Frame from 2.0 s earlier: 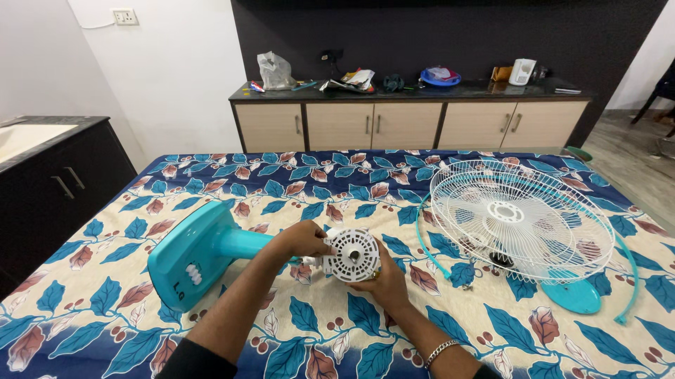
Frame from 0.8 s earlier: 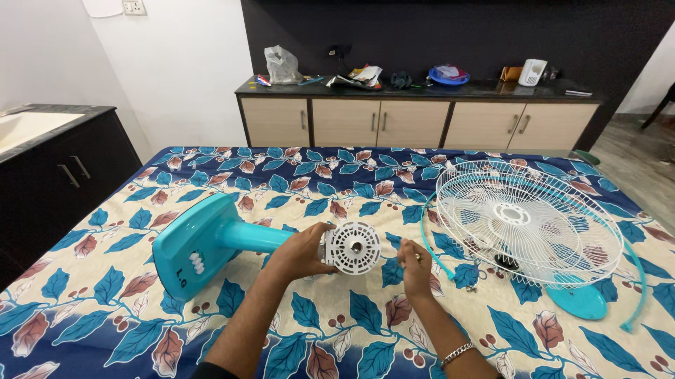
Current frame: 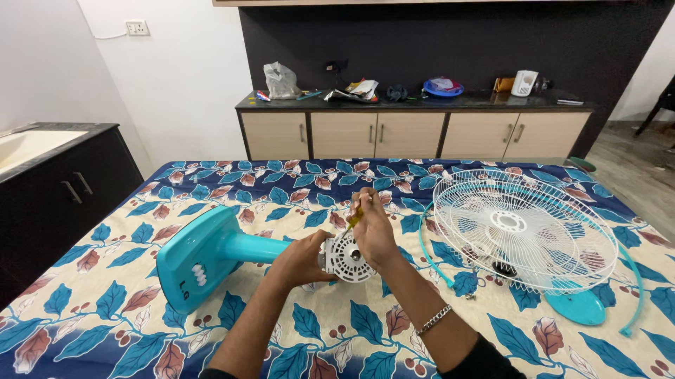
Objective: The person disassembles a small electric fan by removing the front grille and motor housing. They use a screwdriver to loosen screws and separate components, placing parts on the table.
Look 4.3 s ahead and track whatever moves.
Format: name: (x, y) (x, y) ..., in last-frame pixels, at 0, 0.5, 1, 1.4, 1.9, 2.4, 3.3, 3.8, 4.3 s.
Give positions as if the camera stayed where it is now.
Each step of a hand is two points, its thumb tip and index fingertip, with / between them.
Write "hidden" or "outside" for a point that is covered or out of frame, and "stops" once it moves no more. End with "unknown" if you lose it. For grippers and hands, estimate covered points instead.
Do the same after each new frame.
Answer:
yellow-handled screwdriver: (354, 219) (346, 228) (343, 235) (352, 239) (343, 242) (405, 241) (393, 255) (401, 255) (389, 251)
left hand: (338, 279)/(330, 238) (336, 279)/(331, 238) (336, 279)/(330, 237) (337, 280)/(330, 238) (336, 280)/(333, 237) (337, 284)/(339, 239) (355, 292)/(355, 232) (352, 288)/(353, 227) (348, 289)/(357, 226)
right hand: (367, 196)/(362, 198) (359, 203)/(368, 227) (340, 222)/(336, 222) (357, 240)/(366, 240) (344, 246)/(347, 236) (390, 245)/(393, 247) (392, 259)/(385, 268) (396, 260)/(390, 245) (386, 251)/(383, 242)

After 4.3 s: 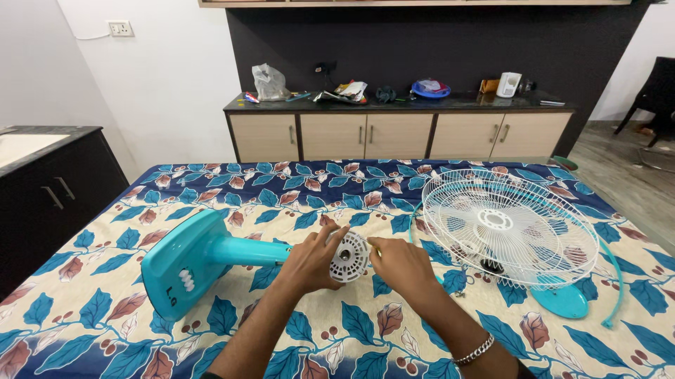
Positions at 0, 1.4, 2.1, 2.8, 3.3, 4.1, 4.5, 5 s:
round white perforated motor cover: (347, 257) (342, 258) (340, 256) (341, 258) (344, 262) (345, 263) (340, 261) (337, 268)
yellow-handled screwdriver: (377, 251) (375, 274) (380, 263) (384, 254) (371, 251) (368, 262) (367, 268) (373, 263)
left hand: (337, 290)/(345, 227) (333, 289)/(346, 236) (336, 287)/(339, 235) (333, 287)/(346, 236) (330, 291)/(342, 228) (339, 291)/(341, 231) (320, 286)/(344, 235) (319, 302)/(345, 252)
right hand: (374, 251)/(371, 242) (383, 282)/(376, 276) (372, 284)/(368, 280) (359, 287)/(377, 253) (336, 285)/(358, 253) (340, 283)/(360, 249) (348, 285)/(361, 248) (353, 267)/(365, 265)

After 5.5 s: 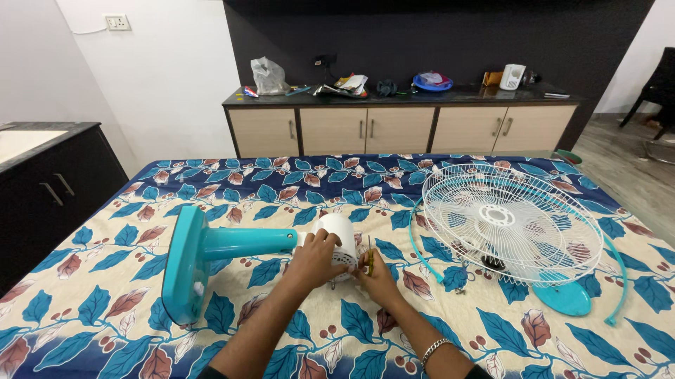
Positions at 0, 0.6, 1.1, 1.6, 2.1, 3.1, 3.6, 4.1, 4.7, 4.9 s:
teal table fan body with white motor: (243, 242) (238, 243) (234, 248) stops
round white perforated motor cover: (341, 263) (344, 272) (337, 275) (329, 278) (321, 263) (323, 304) (327, 268) (434, 260) (508, 298) (513, 309)
yellow-handled screwdriver: (370, 259) (359, 244) (347, 238) (335, 231) (324, 211) (342, 217) (363, 246) (473, 250) (508, 309) (492, 299)
left hand: (348, 273)/(337, 244) (337, 269)/(333, 254) (339, 275)/(336, 265) (324, 284)/(321, 265) (303, 259)/(301, 249) (316, 274)/(315, 260) (310, 237)/(303, 233) (334, 233)/(327, 231) (322, 235)/(314, 233) (270, 242)/(262, 248)
right hand: (350, 268)/(363, 263) (348, 245)/(350, 229) (318, 241)/(317, 222) (323, 264)/(338, 219) (313, 236)/(332, 217) (325, 235)/(346, 224) (351, 267)/(356, 258) (449, 268)/(468, 264) (504, 322)/(515, 314) (475, 319)/(498, 309)

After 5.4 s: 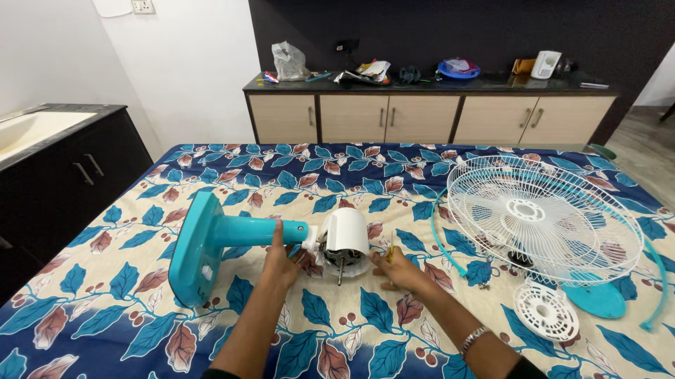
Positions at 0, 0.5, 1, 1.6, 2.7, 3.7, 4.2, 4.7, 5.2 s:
teal table fan body with white motor: (251, 232) (257, 217) (272, 206) (281, 204) (257, 222) stops
yellow-handled screwdriver: (390, 252) (380, 244) (398, 263) hidden (439, 269) stops
left hand: (278, 224)/(290, 231) (281, 215)/(291, 219) (292, 209)/(303, 221) (334, 237)/(308, 231) (310, 250)/(302, 234) (309, 244)/(299, 239) (307, 243)/(300, 240) (314, 245)/(299, 237) (313, 245)/(295, 238)
right hand: (371, 253)/(382, 259) (352, 248)/(371, 242) (392, 269)/(395, 259) (402, 266)/(411, 252) (373, 251)/(367, 267) (370, 260)/(369, 257) (370, 263)/(375, 256) (373, 259)/(375, 258) (375, 252)/(365, 264)

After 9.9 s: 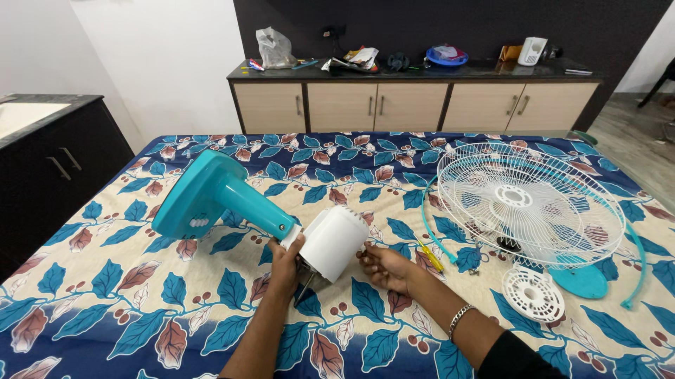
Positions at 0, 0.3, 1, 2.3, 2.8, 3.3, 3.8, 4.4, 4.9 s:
right hand: (367, 242)/(362, 257) (367, 241)/(364, 258) (363, 254)/(370, 249) (366, 237)/(363, 253) (360, 250)/(364, 246) (357, 251)/(367, 245) (344, 256)/(368, 220) (345, 255)/(353, 214) (351, 245)/(358, 243)

